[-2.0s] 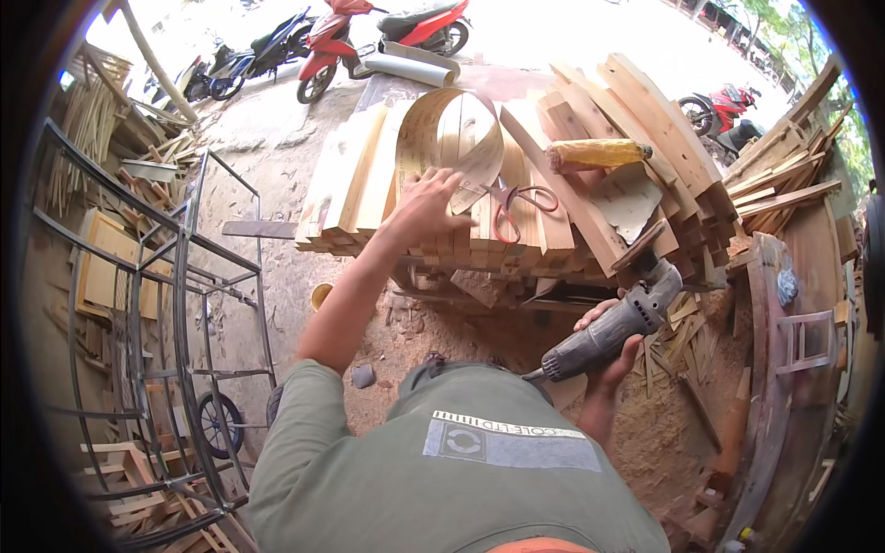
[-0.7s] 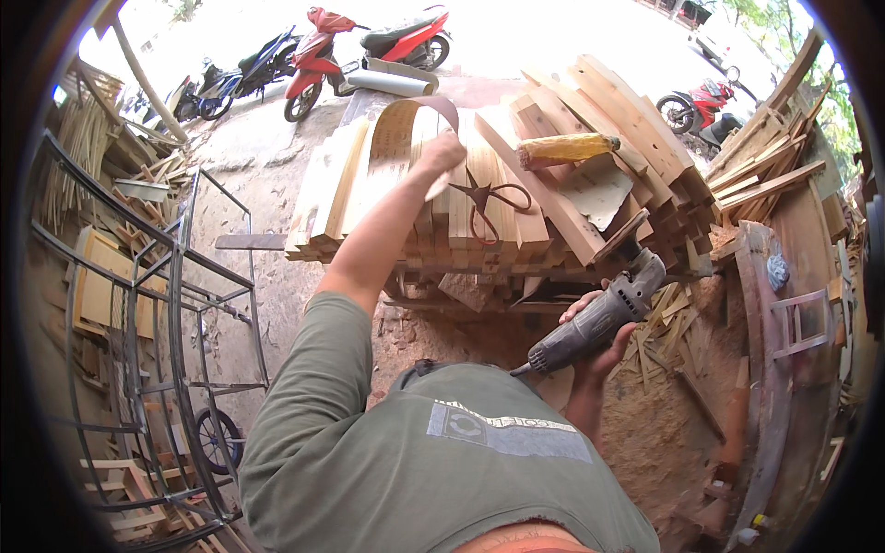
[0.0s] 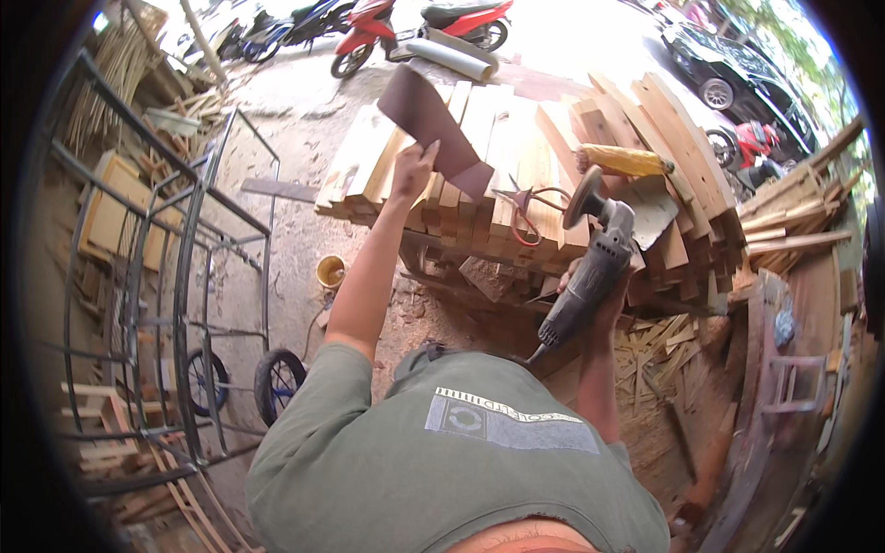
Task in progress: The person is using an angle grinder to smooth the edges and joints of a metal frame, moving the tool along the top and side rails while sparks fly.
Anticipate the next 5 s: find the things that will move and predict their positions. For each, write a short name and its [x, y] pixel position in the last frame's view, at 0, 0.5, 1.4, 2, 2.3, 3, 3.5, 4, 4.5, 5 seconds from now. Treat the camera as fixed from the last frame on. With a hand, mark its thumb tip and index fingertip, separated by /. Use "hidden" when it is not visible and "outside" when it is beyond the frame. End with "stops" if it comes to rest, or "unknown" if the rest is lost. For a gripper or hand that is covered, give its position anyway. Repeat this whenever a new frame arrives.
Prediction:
grey angle grinder: [595, 271] [518, 227] [517, 225] [524, 234] [526, 234] [526, 242] [622, 227] [641, 248] [633, 273] [613, 270]
curled sandpaper sheet: [433, 126] [409, 130] [403, 120] [415, 120] [418, 120] [420, 116] [430, 94] [418, 91] [478, 81] [478, 81]
white cigarette: hidden hidden hidden hidden hidden hidden hidden hidden [399, 230] [463, 142]
left hand: [435, 143]/[429, 159] [434, 163]/[419, 172] [442, 167]/[432, 165] [441, 167]/[434, 162] [440, 166]/[432, 162] [443, 161]/[437, 164] [520, 103]/[519, 113] [479, 128]/[470, 158] [399, 229]/[400, 239] [462, 144]/[455, 145]
right hand: [637, 267]/[585, 250] [539, 199]/[504, 207] [533, 197]/[502, 213] [539, 206]/[508, 220] [543, 206]/[510, 219] [543, 211]/[508, 225] [654, 217]/[608, 192] [689, 238]/[635, 210] [670, 271]/[625, 241] [649, 268]/[602, 240]

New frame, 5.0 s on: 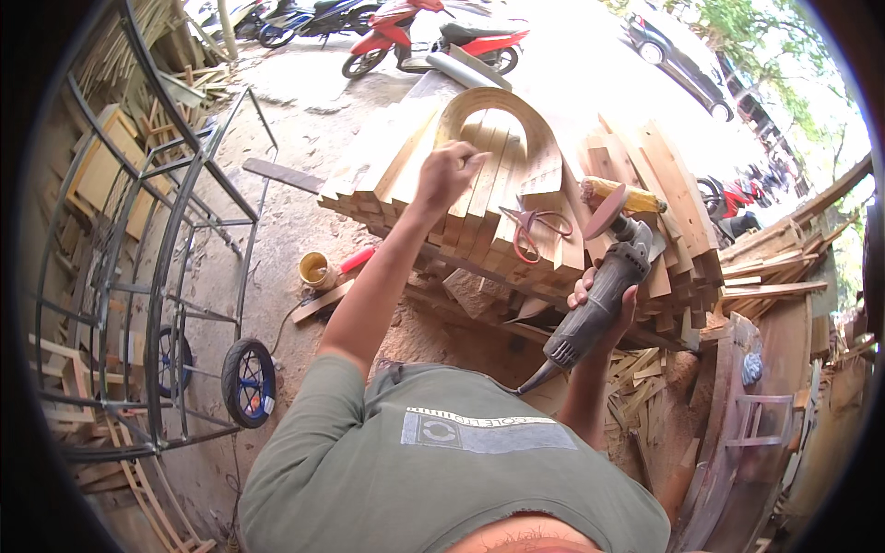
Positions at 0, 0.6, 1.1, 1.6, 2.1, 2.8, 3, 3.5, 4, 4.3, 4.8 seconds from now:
grey angle grinder: [608, 289] [617, 330] [616, 302] [604, 293] [560, 256] [559, 262] [561, 262] [581, 243] [499, 231] [375, 215] [239, 212]
curled sandpaper sheet: [498, 102] [498, 102] [498, 102] [489, 97] [497, 110] [475, 105] [471, 108] [455, 109] [472, 108] stops
white cigarette: [483, 156] [558, 164] [567, 171] [509, 198] hidden hidden hidden [505, 203] [357, 312] [283, 314] [124, 308]
left hand: [482, 158]/[473, 158] [564, 168]/[540, 157] [574, 173]/[541, 162] [537, 167]/[529, 163] [524, 167]/[522, 174] [522, 176]/[523, 182] [527, 178]/[525, 178] [517, 173]/[503, 183] [351, 322]/[354, 322] [341, 423]/[353, 436] [243, 403]/[249, 404]
right hand: [641, 290]/[600, 261] [651, 336]/[613, 299] [648, 310]/[605, 277] [639, 291]/[596, 265] [587, 241]/[552, 236] [589, 250]/[550, 240] [590, 251]/[552, 245] [619, 231]/[569, 210] [534, 208]/[489, 195] [408, 180]/[366, 192] [255, 177]/[227, 202]

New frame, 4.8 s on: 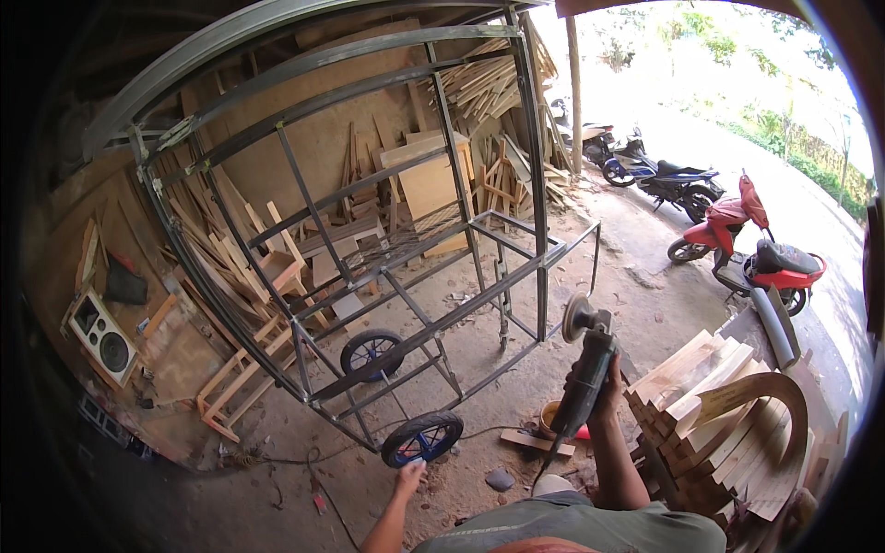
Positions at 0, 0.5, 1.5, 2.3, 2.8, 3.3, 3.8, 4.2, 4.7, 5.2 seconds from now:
grey angle grinder: [588, 371] [546, 176] [512, 74] [522, 69] [516, 70] [511, 72] [507, 70] [523, 67] [515, 66] [527, 46]
white cigarette: [441, 357] [315, 201] [351, 37] stops
left hand: [424, 463]/[426, 467] [321, 207]/[311, 187] [355, 61]/[346, 43] stops
right hand: [621, 355]/[583, 354] [544, 172]/[543, 168] [504, 68]/[507, 63] [517, 64]/[517, 62] [509, 65]/[511, 61] [503, 65]/[506, 62] [501, 63]/[504, 60] [519, 59]/[519, 59] [508, 58]/[511, 55] [512, 36]/[514, 37]

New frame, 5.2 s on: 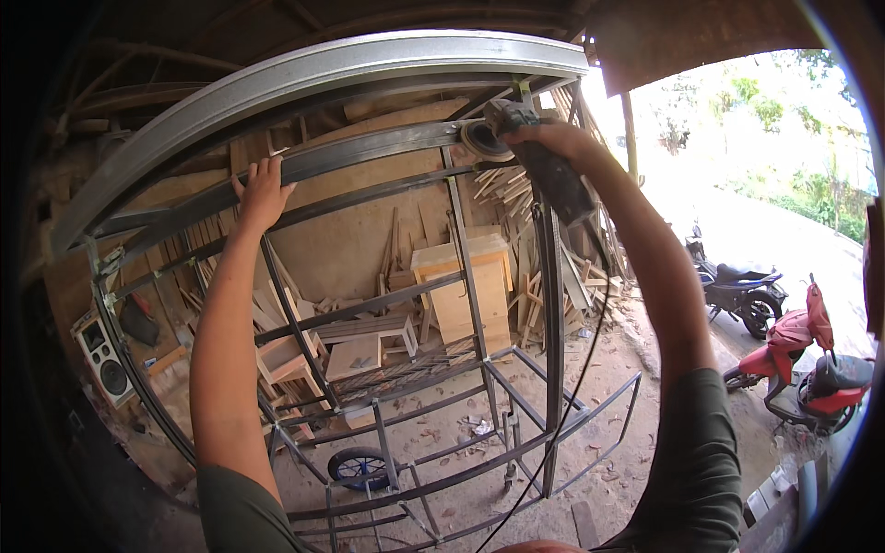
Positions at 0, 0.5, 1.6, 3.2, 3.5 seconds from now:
grey angle grinder: [539, 156] [570, 120] [585, 116] [605, 344] [568, 264]
white cigarette: [279, 152] [259, 156] hidden hidden hidden
left hand: [290, 185]/[280, 159] [288, 186]/[276, 161] [291, 186]/[279, 158] [297, 175]/[280, 151] [305, 171]/[273, 148]
right hand: [509, 140]/[520, 139] [537, 101]/[541, 109] [551, 86]/[561, 105] [600, 328]/[610, 315] [556, 276]/[579, 244]

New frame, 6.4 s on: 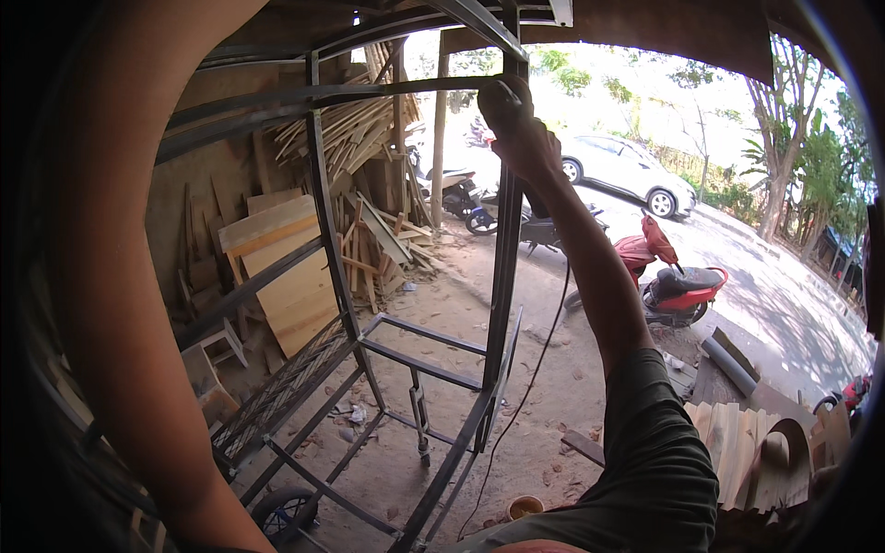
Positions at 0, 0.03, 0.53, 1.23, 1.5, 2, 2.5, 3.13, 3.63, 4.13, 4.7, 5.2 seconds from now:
grey angle grinder: [517, 134] [541, 133] [565, 132] [528, 130] [492, 129] [480, 122] [522, 136] [520, 130] [491, 132] [482, 128] [462, 135] [440, 109]
right hand: [511, 142]/[533, 107] [524, 143]/[544, 111] [539, 138]/[564, 111] [505, 136]/[534, 106] [487, 128]/[482, 88] [471, 116]/[480, 79] [504, 140]/[530, 90] [496, 132]/[529, 100] [478, 132]/[510, 93] [469, 132]/[500, 90] [450, 138]/[477, 103] [426, 115]/[445, 85]

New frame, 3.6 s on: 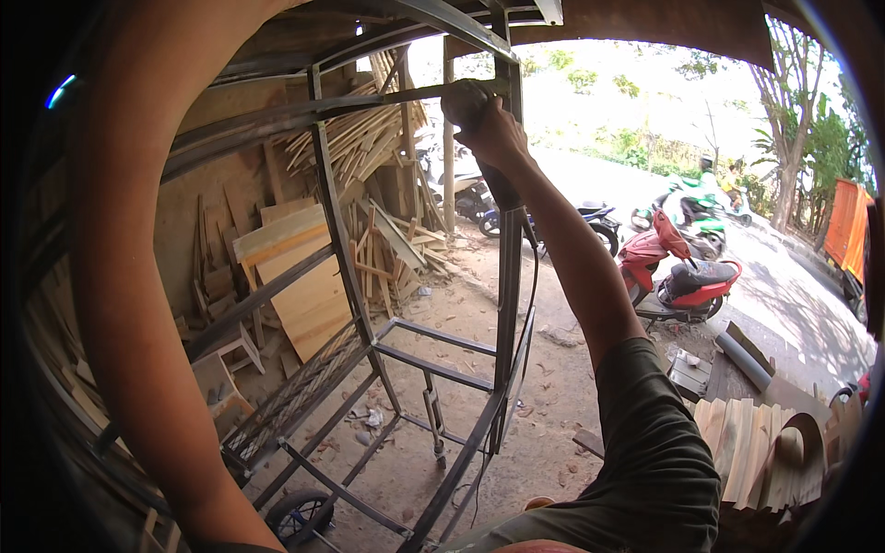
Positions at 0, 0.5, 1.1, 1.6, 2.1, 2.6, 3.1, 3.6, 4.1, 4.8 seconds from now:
grey angle grinder: [483, 137] [473, 134] [455, 142] [433, 117] hidden hidden hidden [436, 145] [392, 126] [357, 145]
left hand: outside outside outside outside [284, 8]/[192, 15] [284, 10]/[190, 15] outside outside outside [259, 1]/outside
right hand: [469, 138]/[499, 97] [461, 138]/[489, 96] [443, 145]/[468, 110] [420, 125]/[436, 94] [403, 134]/[413, 102] [380, 150]/[372, 124] [387, 144]/[398, 123] [403, 122]/[430, 96] [383, 100]/[388, 102] [350, 128]/[362, 121]

